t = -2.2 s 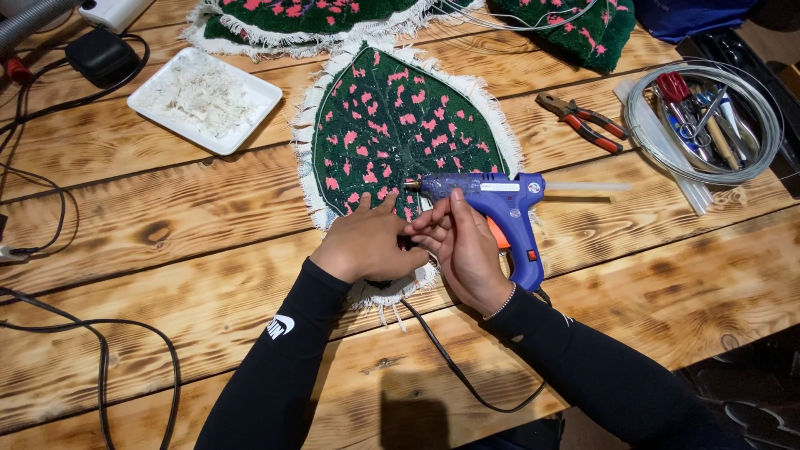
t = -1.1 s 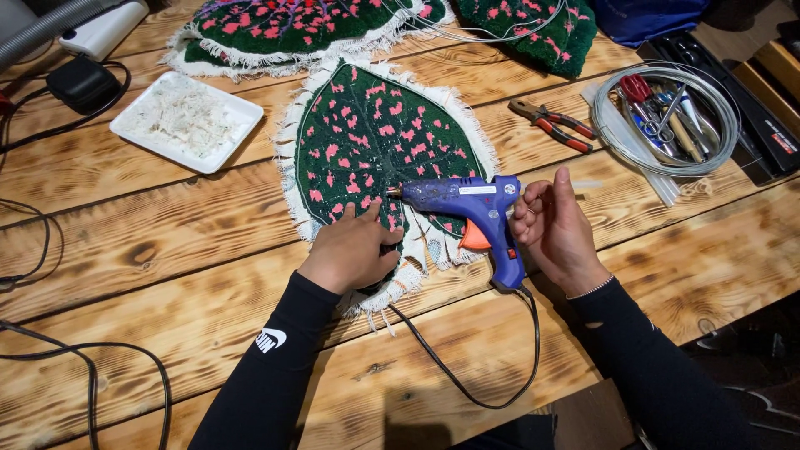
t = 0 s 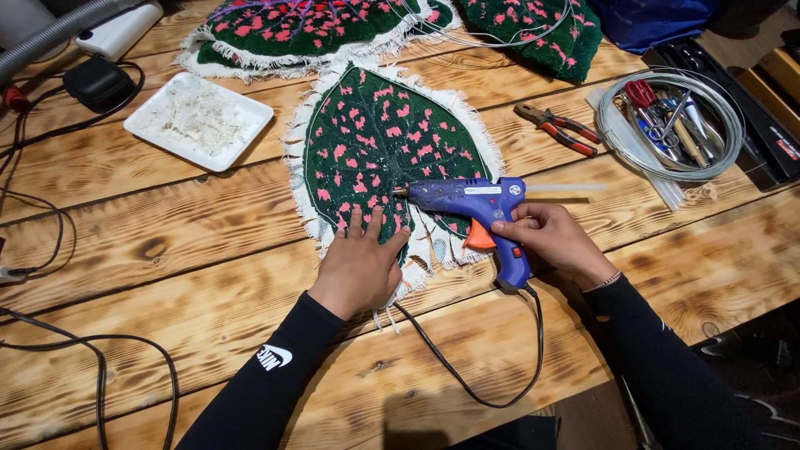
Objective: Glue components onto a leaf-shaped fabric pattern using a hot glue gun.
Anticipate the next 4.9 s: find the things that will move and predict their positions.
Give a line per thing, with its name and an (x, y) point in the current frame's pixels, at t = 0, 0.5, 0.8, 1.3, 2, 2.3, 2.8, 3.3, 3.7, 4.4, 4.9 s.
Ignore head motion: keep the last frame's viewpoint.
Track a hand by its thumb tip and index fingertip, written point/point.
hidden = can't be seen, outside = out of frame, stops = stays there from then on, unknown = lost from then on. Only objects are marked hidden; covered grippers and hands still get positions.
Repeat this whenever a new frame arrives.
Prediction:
blue hot glue gun: (488, 204) (489, 199) (501, 182) (513, 150) (497, 164) (494, 166) (492, 169) (485, 179) (486, 175) (501, 182) (495, 186)
right hand: (499, 225)/(504, 233) (505, 212)/(496, 218) (513, 210)/(502, 208) (510, 185)/(487, 172) (501, 189)/(478, 184) (511, 164)/(480, 179) (507, 170)/(475, 181) (494, 182)/(469, 198) (498, 180)/(471, 192) (510, 187)/(496, 194) (501, 187)/(492, 204)

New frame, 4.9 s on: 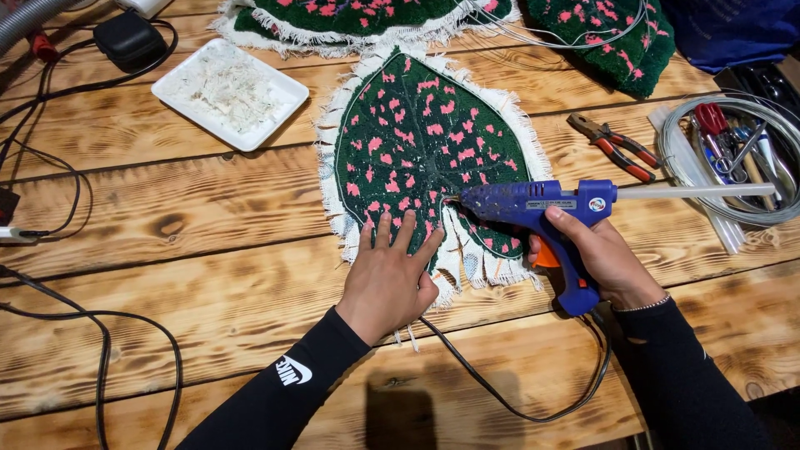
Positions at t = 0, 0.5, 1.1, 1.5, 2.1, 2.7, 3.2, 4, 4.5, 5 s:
blue hot glue gun: (550, 212) (544, 215) (543, 215) (542, 216) (540, 217) (539, 216) (542, 208) (540, 196) stops
right hand: (550, 211)/(536, 227) (544, 213)/(535, 237) (539, 214)/(534, 238) (538, 216)/(535, 238) (537, 216)/(536, 240) (534, 216)/(529, 236) (535, 208)/(530, 231) (533, 199)/(546, 231) stops

